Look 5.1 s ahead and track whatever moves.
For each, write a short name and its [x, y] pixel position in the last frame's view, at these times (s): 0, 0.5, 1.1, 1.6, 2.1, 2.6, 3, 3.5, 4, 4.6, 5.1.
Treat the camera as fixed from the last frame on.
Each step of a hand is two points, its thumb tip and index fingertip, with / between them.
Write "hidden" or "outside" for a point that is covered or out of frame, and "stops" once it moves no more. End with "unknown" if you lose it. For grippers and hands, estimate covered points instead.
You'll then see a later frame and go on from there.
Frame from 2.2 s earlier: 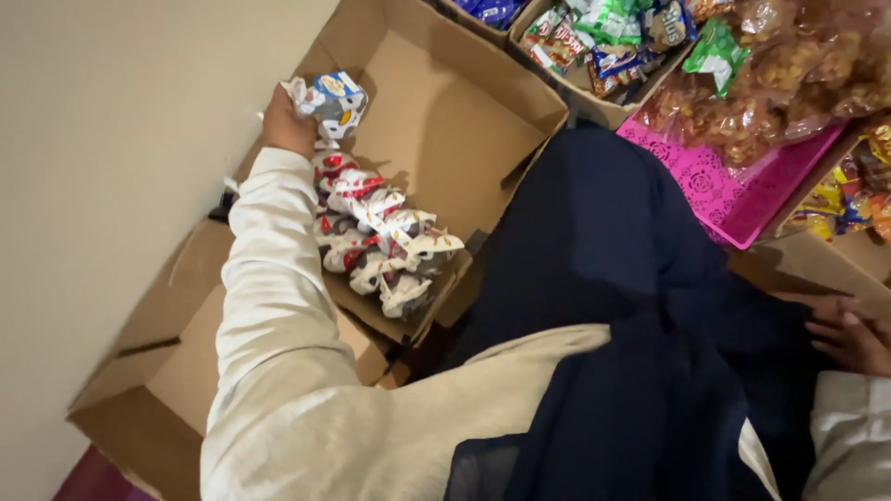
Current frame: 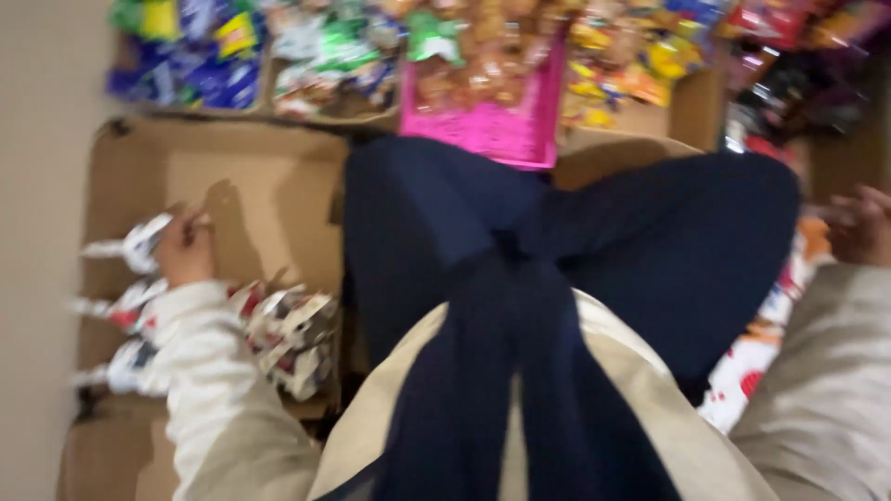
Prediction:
strawberry-print treat bag: hidden [755, 406] [755, 406] [805, 424] [792, 398] [753, 274] [581, 249] [539, 255] [552, 251] [563, 258] [550, 260]
left hand: [199, 225]/[198, 209] [369, 163]/[378, 154] [382, 138]/[387, 130] [380, 137]/[386, 128] [394, 136]/[397, 128] [541, 227]/[546, 180] [591, 252]/[615, 192] [538, 233]/[570, 186] [549, 215]/[568, 194] [554, 227]/[570, 206] [540, 232]/[567, 218]
right hand: [859, 197]/[869, 181] outside [879, 396]/[878, 396] [741, 401]/[746, 386] [822, 372]/[828, 377] [747, 226]/[758, 234] [573, 236]/[576, 236] [570, 236]/[592, 256] [577, 215]/[596, 223] [562, 264]/[581, 265] [545, 277]/[559, 271]

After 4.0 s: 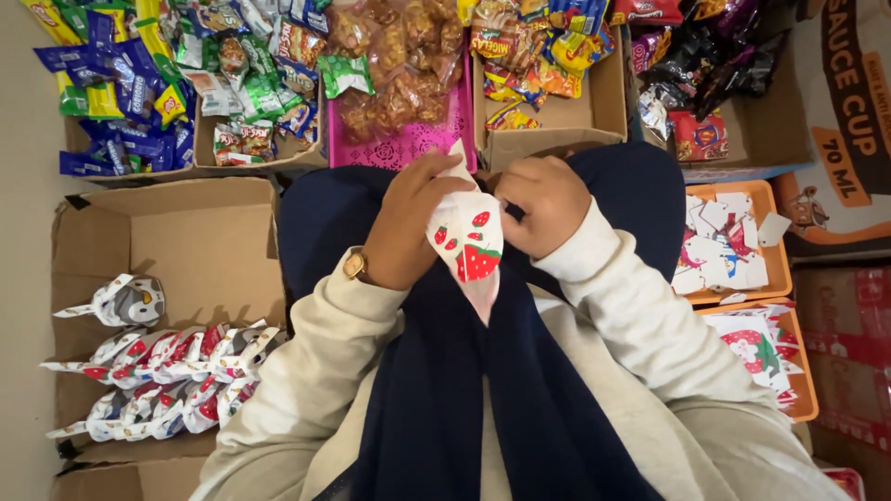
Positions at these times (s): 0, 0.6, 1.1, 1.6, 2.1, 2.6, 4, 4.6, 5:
strawberry-print treat bag: [468, 239] [487, 245] [480, 249] [404, 218] [394, 212] [385, 185] [383, 270] [400, 254] [403, 262]
brown snack in clear wrapper: hidden hidden hidden hidden [423, 94] [434, 89] [404, 243] [409, 265] [402, 269]
left hand: [463, 206]/[473, 184] [473, 217]/[483, 195] [466, 224]/[486, 207] [411, 203]/[408, 184] [375, 166]/[377, 165] [398, 175]/[387, 156] [377, 210]/[396, 185] [378, 231]/[400, 204] [379, 233]/[398, 205]
right hand: [485, 202]/[504, 207] [490, 251]/[510, 250] [480, 266]/[494, 259] [467, 205]/[443, 198] [408, 122]/[404, 84] [440, 76]/[458, 64] [432, 257]/[417, 224] [427, 269]/[411, 247] [442, 270]/[411, 252]

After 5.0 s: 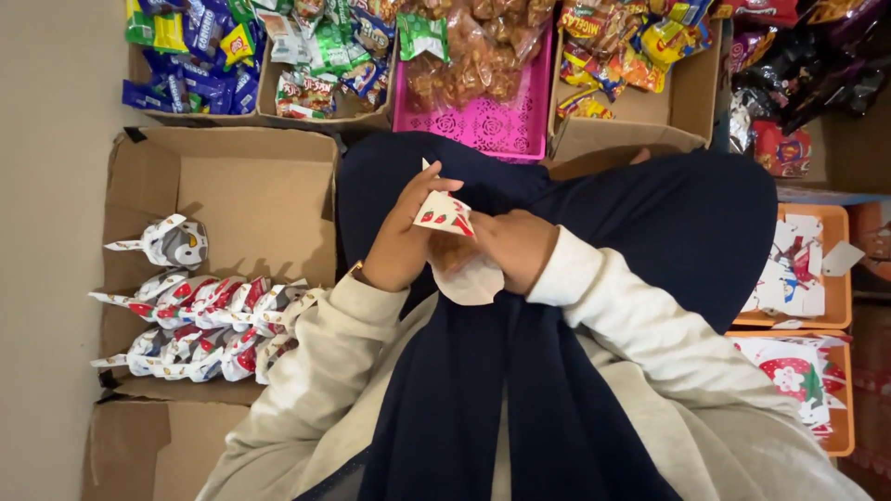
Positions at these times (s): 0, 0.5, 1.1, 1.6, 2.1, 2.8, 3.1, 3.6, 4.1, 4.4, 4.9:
strawberry-print treat bag: [455, 244] [461, 251] [475, 250] [455, 244] [444, 239] [465, 176] [463, 167] [464, 170] [436, 206] [427, 227] [423, 253]
blue cracker packet: hidden hidden hidden hidden hidden hidden hidden [370, 97] [316, 126] [365, 243] [408, 218]
left hand: [435, 210]/[460, 184] [446, 240]/[459, 223] [459, 243]/[473, 204] [426, 217]/[447, 192] [428, 212]/[439, 194] [359, 124]/[358, 107] [401, 114]/[389, 120] [360, 93]/[362, 84] [323, 138]/[288, 98] [352, 256]/[357, 220] [402, 234]/[379, 231]
right hand: [492, 257]/[463, 234] [474, 243]/[477, 235] [468, 253]/[461, 245] [467, 257]/[452, 248] [455, 261]/[464, 258] [473, 193]/[455, 181] [457, 180]/[441, 168] [460, 190]/[446, 175] [454, 223]/[454, 213] [432, 234]/[419, 218] [434, 247]/[414, 239]

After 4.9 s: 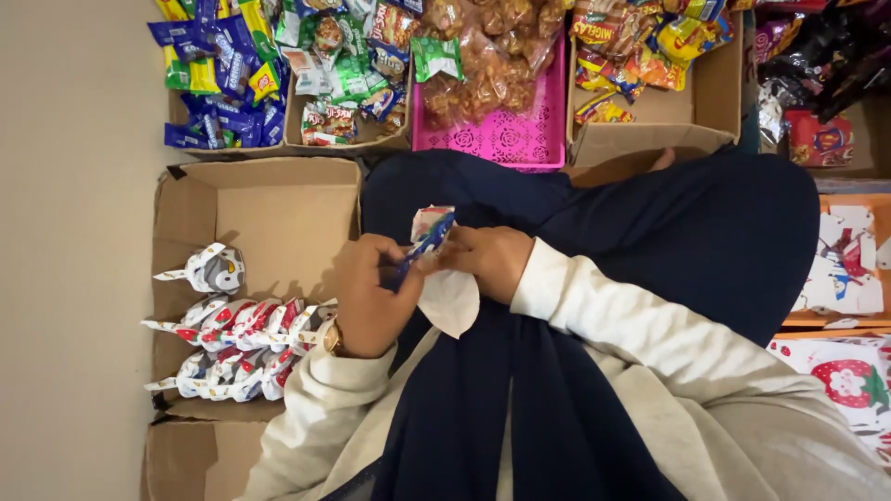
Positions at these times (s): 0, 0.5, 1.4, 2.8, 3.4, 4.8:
strawberry-print treat bag: [444, 276] [444, 261] [438, 268] [441, 265] [463, 223] [453, 206]
left hand: [421, 263]/[398, 262] [437, 258]/[412, 255] [411, 217]/[424, 185] [427, 233]/[443, 218] [349, 177]/[343, 165] [258, 132]/[225, 109]
right hand: [454, 269]/[435, 262] [455, 267]/[443, 265] [451, 278]/[448, 280] [457, 264]/[437, 258] [482, 257]/[463, 236] [469, 235]/[448, 209]

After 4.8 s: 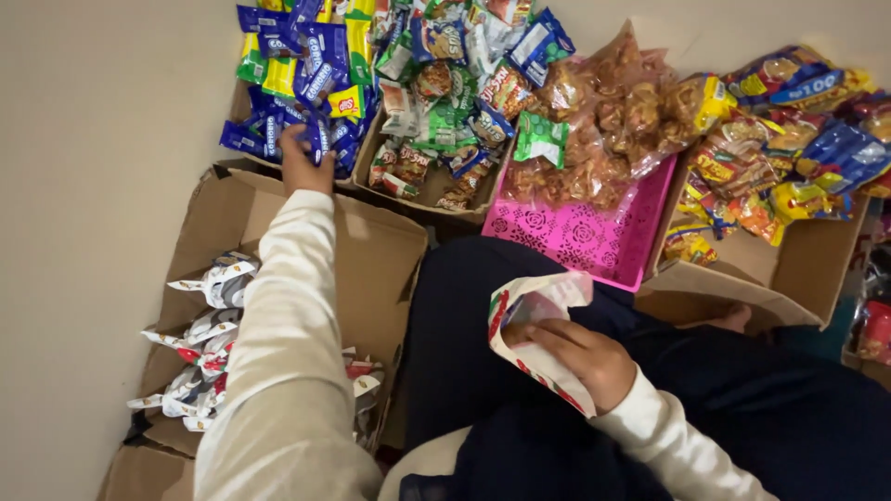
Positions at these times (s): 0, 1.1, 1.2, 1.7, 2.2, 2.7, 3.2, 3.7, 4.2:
strawberry-print treat bag: [536, 328] [506, 403] [499, 396] [497, 416] [507, 442] [496, 461] [506, 393] [537, 414] [537, 421]
purple-blue snack packet: [315, 138] outside outside [493, 430] [495, 436] [494, 450] [498, 392] [530, 414] hidden
left hand: [328, 158]/[303, 129] outside outside [455, 430]/[489, 431] [496, 409]/[499, 406] [444, 444]/[440, 311] [517, 432]/[502, 367] [550, 480]/[528, 389] [535, 428]/[513, 389]
right hand: [546, 367]/[530, 332] [521, 437]/[510, 424] [519, 429]/[508, 419] [509, 437]/[506, 430] [514, 454]/[515, 451] [514, 482]/[501, 472] [623, 403]/[623, 335] [547, 380]/[555, 376] [573, 389]/[604, 326]

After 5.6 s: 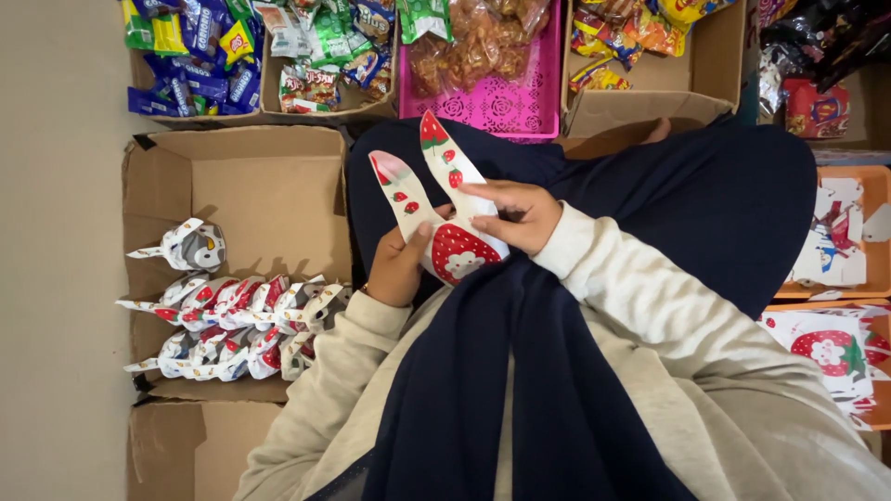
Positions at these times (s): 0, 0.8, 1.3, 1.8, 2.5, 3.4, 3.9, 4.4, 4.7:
strawberry-print treat bag: [455, 244] [464, 246] [458, 215] [551, 255] [552, 248] [539, 222] [526, 231] [531, 237] [522, 238]
small white gift tag: hidden hidden hidden hidden hidden [840, 210] [733, 193] [629, 211] [627, 218]
left hand: [428, 222]/[445, 207] [464, 233]/[458, 216] [437, 208]/[439, 191] [530, 240]/[534, 226] [526, 221]/[535, 214] [512, 203]/[519, 193] [512, 224]/[522, 220] [499, 246]/[511, 235] [493, 246]/[502, 232]
right hand: [471, 229]/[467, 191] [491, 195]/[492, 159] [827, 111]/[874, 77] outside [762, 267]/[766, 259] [871, 220]/outside [794, 174]/[791, 126] [660, 204]/[653, 136] [629, 216]/[616, 176]

